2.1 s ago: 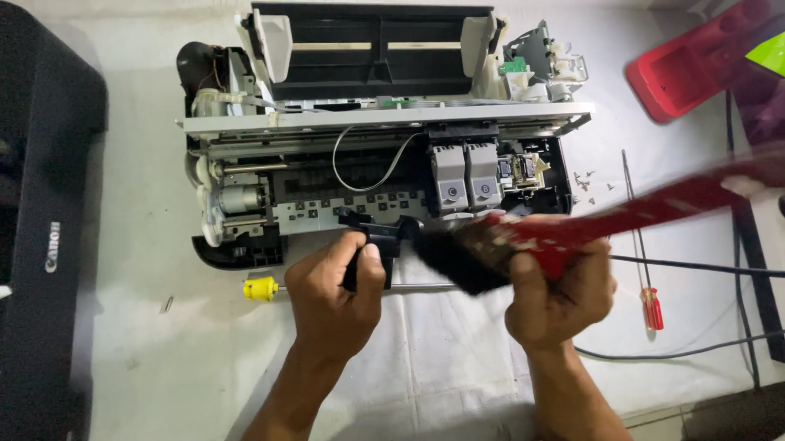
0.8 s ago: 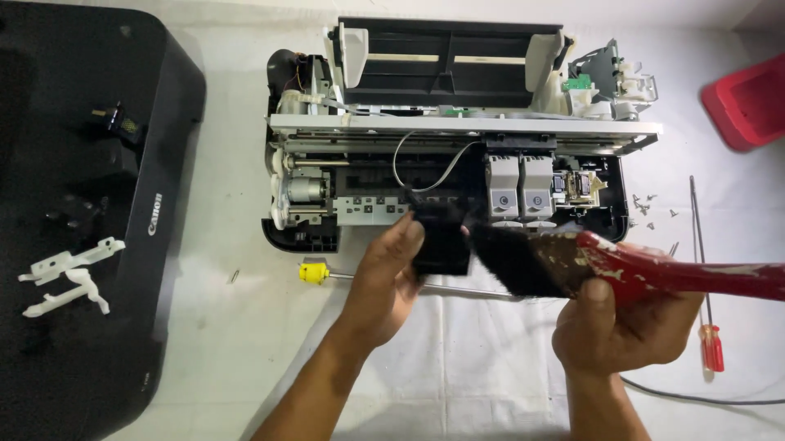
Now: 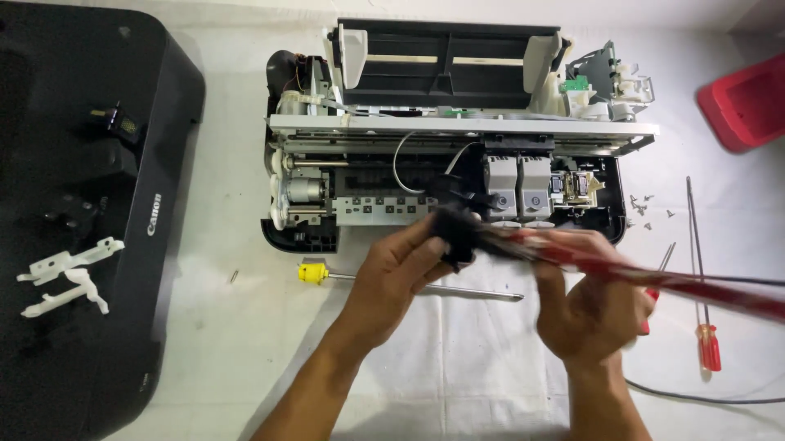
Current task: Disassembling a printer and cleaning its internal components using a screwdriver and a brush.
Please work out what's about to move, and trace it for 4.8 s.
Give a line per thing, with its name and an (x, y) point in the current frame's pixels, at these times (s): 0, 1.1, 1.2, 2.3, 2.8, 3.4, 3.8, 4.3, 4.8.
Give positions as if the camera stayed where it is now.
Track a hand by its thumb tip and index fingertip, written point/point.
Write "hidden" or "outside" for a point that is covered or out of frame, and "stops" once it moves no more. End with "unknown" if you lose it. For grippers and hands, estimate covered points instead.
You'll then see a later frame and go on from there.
red-handled paintbrush: (589, 263) (604, 265) (615, 267) (599, 257) (626, 263) (605, 251) (609, 260) (608, 261) (593, 262)
black plastic printer cover piece with mounting tabs: (456, 223) (449, 219) (449, 221) (441, 220) (435, 215) (423, 206) (414, 204) (417, 206) (423, 208)
left hand: (439, 243)/(451, 206) (440, 250)/(436, 203) (443, 251)/(440, 204) (425, 245)/(440, 201) (423, 244)/(439, 193) (412, 232)/(424, 182) (394, 222)/(412, 179) (397, 223)/(416, 183) (404, 231)/(420, 186)
right hand: (556, 259)/(575, 239) (568, 271)/(587, 252) (581, 267)/(608, 250) (540, 273)/(550, 246) (588, 273)/(609, 243) (565, 263)/(568, 242) (558, 260)/(559, 238) (555, 259)/(553, 238) (543, 284)/(550, 259)

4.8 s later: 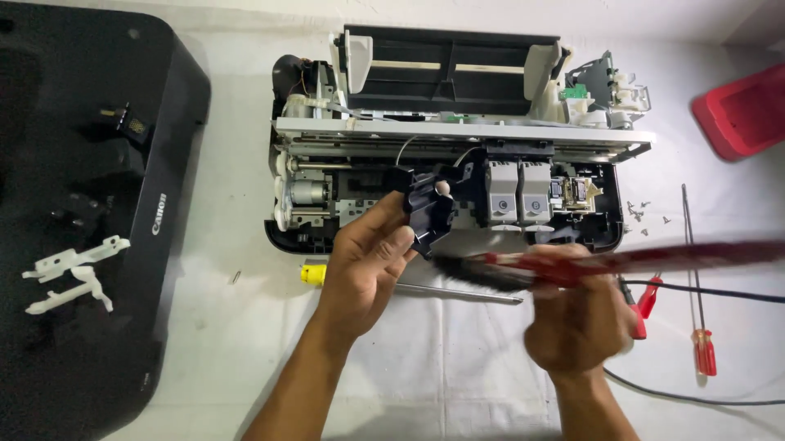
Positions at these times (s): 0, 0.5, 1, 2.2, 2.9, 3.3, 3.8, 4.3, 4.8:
red-handled paintbrush: (595, 263) (609, 265) (613, 248) (601, 292) (626, 437) outside (687, 305) (676, 295) (681, 299)
black plastic printer cover piece with mounting tabs: (428, 209) (447, 221) (448, 225) (439, 225) (432, 225) (475, 266) (578, 312) (598, 321) (520, 323)
left hand: (409, 232)/(425, 188) (440, 255)/(434, 184) (446, 260)/(439, 191) (438, 257)/(431, 189) (414, 235)/(424, 200) (452, 270)/(480, 241) (581, 308)/(588, 300) (602, 318)/(603, 317) (520, 332)/(529, 316)
right hand: (546, 285)/(552, 260) (590, 274)/(595, 249) (589, 264)/(595, 241) (560, 267)/(559, 257) (648, 424)/(624, 390) outside (735, 321)/(736, 297) (721, 312)/(732, 293) (656, 360)/(665, 351)

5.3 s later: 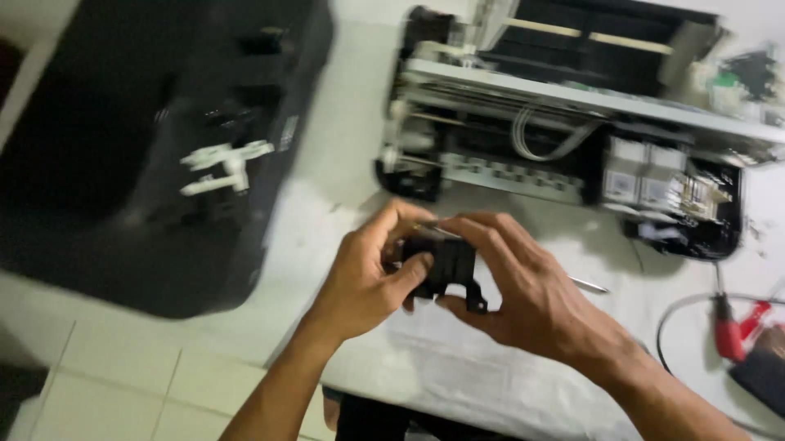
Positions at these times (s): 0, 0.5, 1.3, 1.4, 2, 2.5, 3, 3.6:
black plastic printer cover piece with mounting tabs: (442, 266) (299, 250) (292, 89) (291, 74) outside outside outside outside
left hand: (431, 262)/(433, 233) (298, 281)/(273, 214) (266, 7)/outside (265, 5)/outside (271, 27)/outside (280, 24)/outside (281, 13)/outside outside
right hand: (440, 294)/(445, 225) (307, 288)/(293, 206) (377, 264)/(368, 231) (377, 264)/(368, 231) (372, 266)/(361, 230) (369, 260)/(359, 224) (327, 35)/outside (320, 28)/outside

